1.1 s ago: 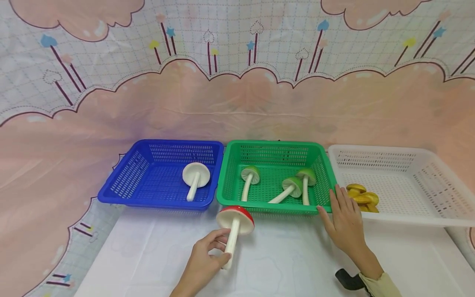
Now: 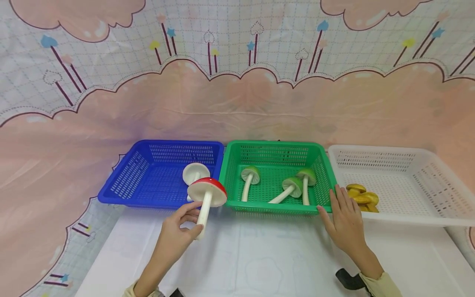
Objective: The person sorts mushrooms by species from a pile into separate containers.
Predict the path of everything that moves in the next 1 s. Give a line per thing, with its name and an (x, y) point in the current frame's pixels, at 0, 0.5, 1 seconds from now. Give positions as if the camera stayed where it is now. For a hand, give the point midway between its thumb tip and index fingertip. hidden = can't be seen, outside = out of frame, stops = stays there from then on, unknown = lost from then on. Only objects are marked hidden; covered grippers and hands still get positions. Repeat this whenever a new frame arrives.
red-capped mushroom with white stem: (206, 200) (184, 179) (167, 169)
left hand: (199, 214) (177, 192) (159, 178)

